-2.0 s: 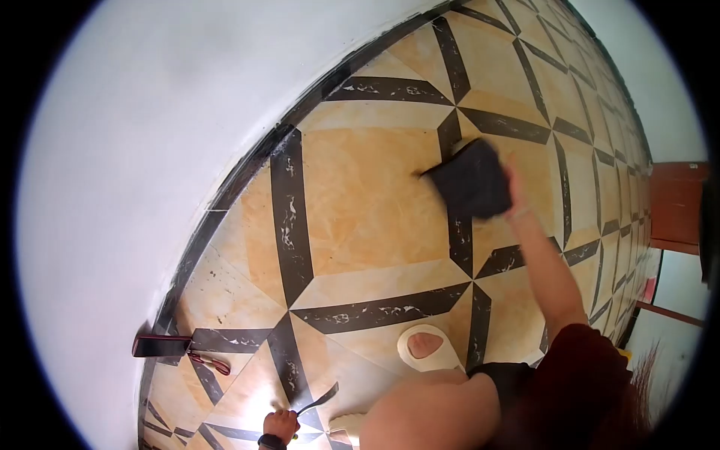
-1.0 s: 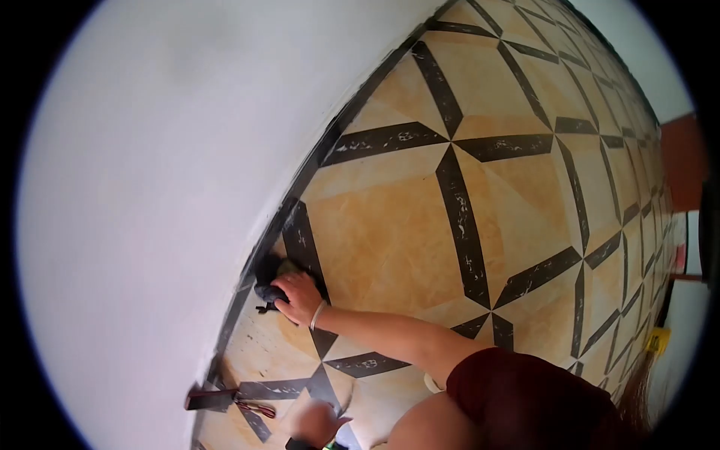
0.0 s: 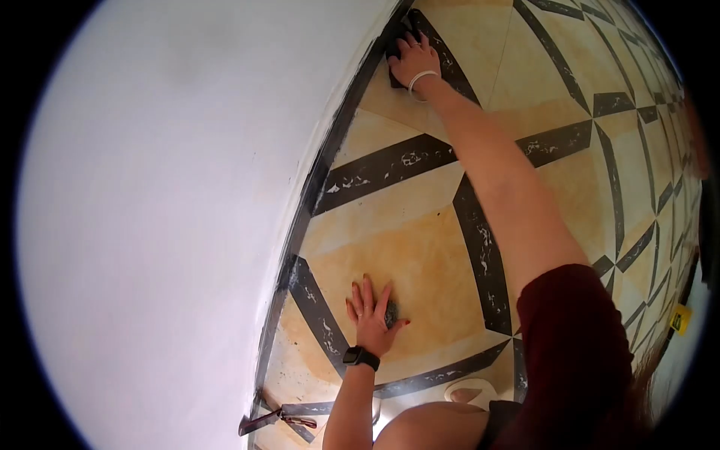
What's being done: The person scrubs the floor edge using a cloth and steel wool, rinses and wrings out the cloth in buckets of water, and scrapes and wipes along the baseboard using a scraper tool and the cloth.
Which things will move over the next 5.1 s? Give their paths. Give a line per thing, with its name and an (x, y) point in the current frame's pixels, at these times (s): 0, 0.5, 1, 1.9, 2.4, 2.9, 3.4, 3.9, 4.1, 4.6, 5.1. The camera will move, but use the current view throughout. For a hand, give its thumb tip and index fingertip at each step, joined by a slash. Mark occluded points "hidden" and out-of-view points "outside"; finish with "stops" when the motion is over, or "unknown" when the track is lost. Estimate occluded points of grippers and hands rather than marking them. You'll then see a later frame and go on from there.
green and dark gray cloth: (403, 51) (325, 262) (368, 146) (376, 162) (336, 347) (415, 276) (389, 390) (332, 420) (367, 434) (308, 385) (316, 387)
steel wool scrubber: (389, 313) (393, 317) (375, 412) (352, 436) (382, 435) (367, 449) hidden hidden hidden hidden hidden
scraper with green and yellow handle: (376, 416) (376, 416) (376, 416) (376, 416) (376, 416) (376, 416) (385, 429) outside outside (369, 442) outside
left hand: (406, 322)/(387, 285) (404, 320)/(390, 295) (386, 406)/(373, 403) (360, 430)/(345, 430) (388, 430)/(377, 428) (372, 445)/(357, 439) (374, 444)/(371, 441) outside outside outside outside
right hand: (395, 59)/(400, 40) (327, 283)/(317, 271) (358, 177)/(361, 146) (381, 194)/(372, 171) (347, 362)/(340, 351) (422, 315)/(415, 296) (403, 408)/(387, 407) (351, 433)/(345, 436) outside (314, 407)/(304, 406) (259, 426)/(262, 415)

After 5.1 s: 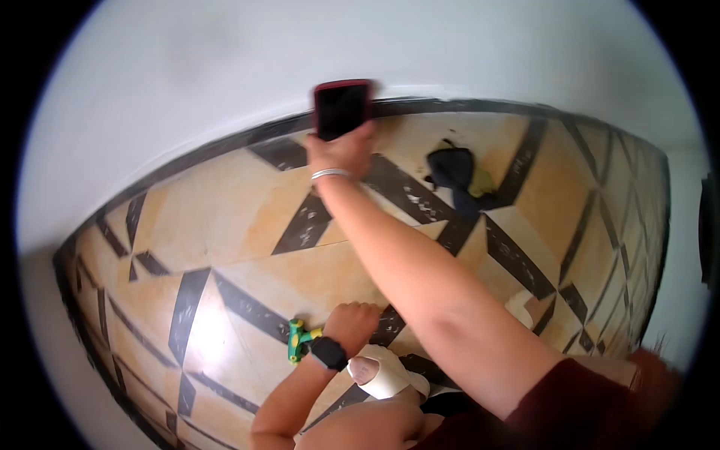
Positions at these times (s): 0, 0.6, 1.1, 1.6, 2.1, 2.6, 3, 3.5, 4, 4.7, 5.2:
green and dark gray cloth: (459, 175) (459, 175) (459, 175) (459, 175) (459, 175) (456, 204) (468, 228) (534, 127) (425, 132) (368, 136) (467, 159)
steel wool scrubber: hidden hidden hidden hidden (345, 317) hidden hidden hidden hidden (289, 327) (318, 318)
scraper with green and yellow handle: (315, 335) (374, 324) (370, 319) (370, 319) (356, 321) (342, 323) (351, 317) (301, 332) stops
phone in red case with strap: (342, 110) (640, 211) (604, 192) (586, 125) (576, 150) stops
left hand: (364, 322)/(366, 319) (376, 335)/(381, 329) (353, 342)/(359, 330) (408, 294)/(408, 282) (366, 323)/(343, 322) (346, 346)/(341, 335) (366, 328)/(358, 314) (351, 321)/(348, 316) (344, 341)/(341, 331) (298, 320)/(288, 315) (329, 310)/(320, 302)
right hand: (308, 136)/(362, 128) (626, 237)/(647, 203) (596, 191)/(612, 193) (577, 130)/(590, 129) (538, 156)/(547, 139) (486, 231)/(487, 227) (479, 256)/(485, 229) (542, 124)/(550, 127) (446, 147)/(448, 131) (352, 143)/(368, 133) (470, 151)/(464, 143)

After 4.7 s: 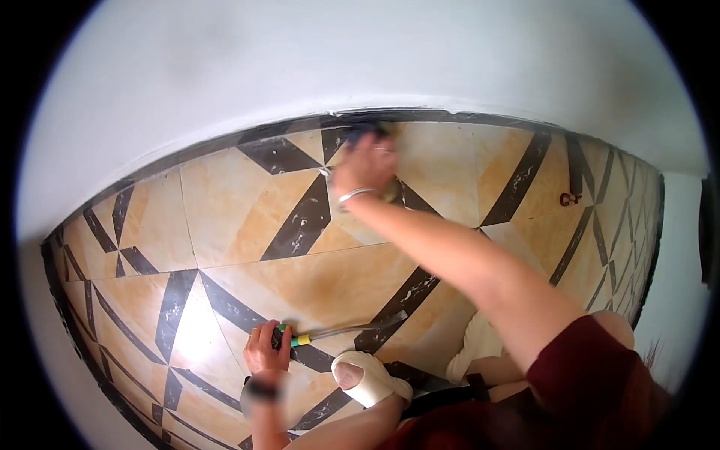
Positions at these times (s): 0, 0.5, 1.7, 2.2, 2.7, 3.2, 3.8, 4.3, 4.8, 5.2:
green and dark gray cloth: (367, 141) (468, 173) (298, 268) stops
steel wool scrubber: (278, 336) (307, 330) (476, 290) (465, 230) (451, 177) (438, 136) (424, 135) (479, 132) (456, 141) (441, 198)
scraper with green and yellow handle: (332, 332) (332, 332) (332, 332) (332, 332) (332, 332) (332, 332) (332, 332) (332, 332) (310, 342) (303, 405)
left hand: (286, 330)/(276, 324) (318, 322)/(310, 315) (501, 285)/(493, 283) (463, 280)/(470, 247) (447, 276)/(443, 220) (451, 273)/(442, 220) (444, 273)/(440, 229) (385, 339)/(373, 311) (355, 340)/(358, 331) (333, 412)/(342, 400)
right hand: (350, 149)/(368, 140) (474, 168)/(467, 158) (500, 315)/(501, 280) (540, 180)/(541, 171) (553, 151)/(553, 149) (465, 137)/(463, 132) (445, 143)/(445, 137) (479, 142)/(480, 136) (462, 160)/(461, 152) (419, 304)/(416, 280)

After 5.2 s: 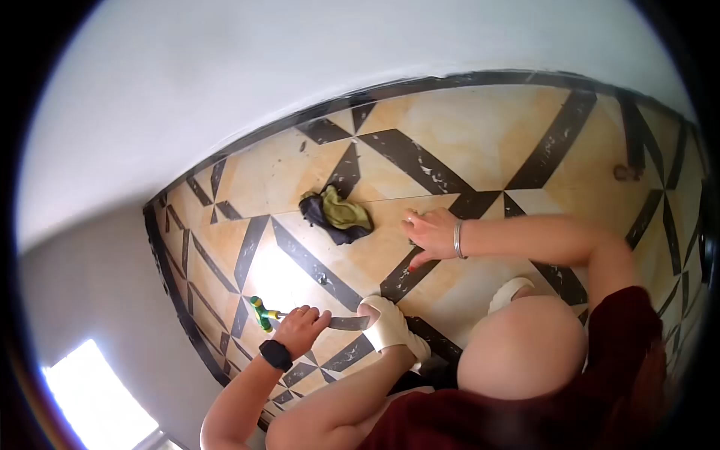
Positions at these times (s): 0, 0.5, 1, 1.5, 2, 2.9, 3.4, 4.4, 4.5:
green and dark gray cloth: (335, 215) (326, 219) (265, 217) (241, 190) (213, 215) (322, 249) (535, 204) (601, 191) (611, 215)
steel wool scrubber: (456, 160) (427, 235) (427, 235) (427, 235) (427, 235) (427, 235) (427, 235) (431, 231) (427, 240)
scraper with green and yellow handle: (309, 321) (315, 282) stops
left hand: (318, 324)/(327, 316) (332, 291)/(339, 282) (247, 236)/(257, 212) (240, 229)/(217, 202) (267, 225)/(257, 204) (302, 272)/(312, 226) (491, 189)/(473, 177) (435, 257)/(448, 227) (429, 258)/(443, 237)
right hand: (413, 251)/(414, 230) (328, 220)/(336, 207) (272, 198)/(276, 199) (211, 160)/(218, 164) (162, 171)/(170, 171) (347, 271)/(302, 165) (561, 204)/(549, 179) (586, 195)/(593, 181) (597, 207)/(607, 199)

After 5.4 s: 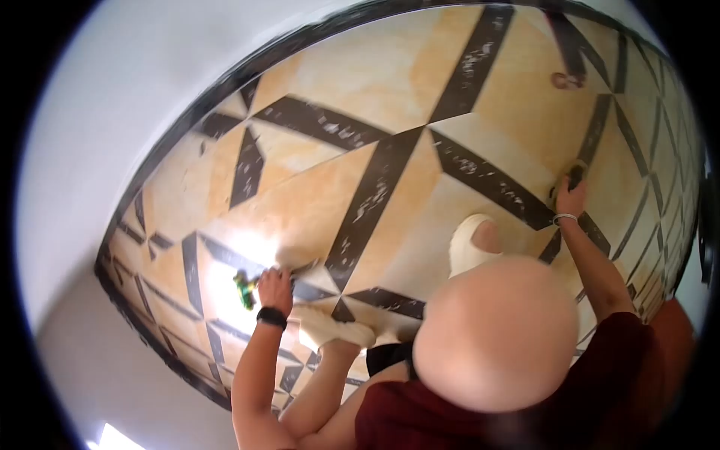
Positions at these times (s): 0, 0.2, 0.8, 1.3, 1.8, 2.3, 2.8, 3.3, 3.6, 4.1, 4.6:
green and dark gray cloth: (571, 180) (441, 140) (345, 200) (309, 286) (257, 274) (187, 192) (252, 166) (337, 88) (386, 43) (145, 207) (255, 146)
scraper with green and yellow handle: (276, 279) (271, 286) (213, 311) (214, 309) (203, 326) (230, 288) (193, 293) (208, 296) stops
left hand: (289, 291)/(282, 271) (280, 289)/(280, 283) (214, 313)/(210, 303) (213, 306)/(209, 299) (210, 310)/(203, 303) (232, 287)/(233, 280) (208, 297)/(207, 289) (169, 300)/(169, 293) (189, 268)/(191, 257) (169, 330)/(169, 324) (188, 302)/(188, 295)
right hand: (564, 173)/(580, 171) (428, 153)/(444, 132) (328, 208)/(331, 184) (319, 289)/(303, 293) (259, 286)/(247, 285) (181, 198)/(175, 217) (246, 187)/(234, 201) (323, 86)/(328, 61) (365, 50)/(377, 33) (141, 227)/(135, 214) (219, 155)/(227, 121)

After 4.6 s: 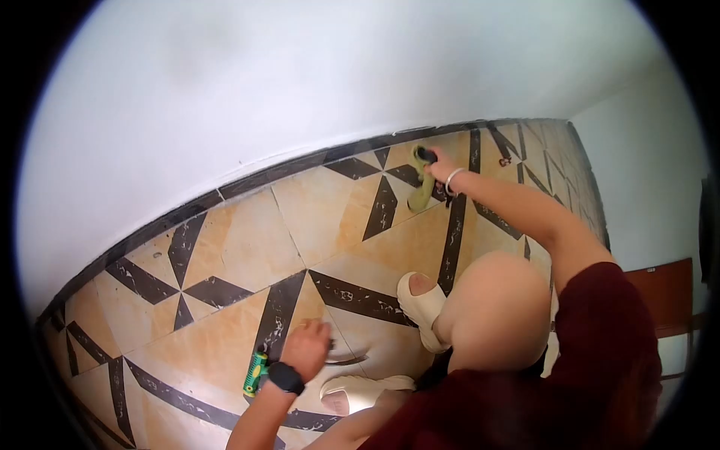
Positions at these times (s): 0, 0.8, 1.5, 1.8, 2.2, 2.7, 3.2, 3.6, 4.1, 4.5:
green and dark gray cloth: (426, 177) (308, 239) stops
steel wool scrubber: (327, 344) (322, 381) (378, 279) (365, 270) (404, 260) (409, 255) (401, 234) (366, 244) (366, 240) hidden
scraper with green and yellow handle: (304, 363) (304, 363) (314, 236) (351, 255) (378, 255) (384, 251) (379, 219) (332, 209) (340, 208) (363, 200)
left hand: (323, 345)/(326, 333) (319, 363)/(317, 363) (387, 270)/(383, 262) (384, 273)/(372, 253) (416, 250)/(405, 258) (420, 244)/(406, 249) (419, 229)/(415, 228) (350, 208)/(362, 222) (351, 207)/(360, 222) (374, 193)/(382, 206)
right hand: (423, 169)/(421, 154) (350, 273)/(343, 267) (358, 208)/(348, 209) (376, 243)/(380, 238) (388, 235)/(399, 232) (388, 227)/(400, 223) (408, 147)/(398, 153) (385, 142)/(377, 151) (397, 141)/(388, 151) (412, 137)/(400, 145)

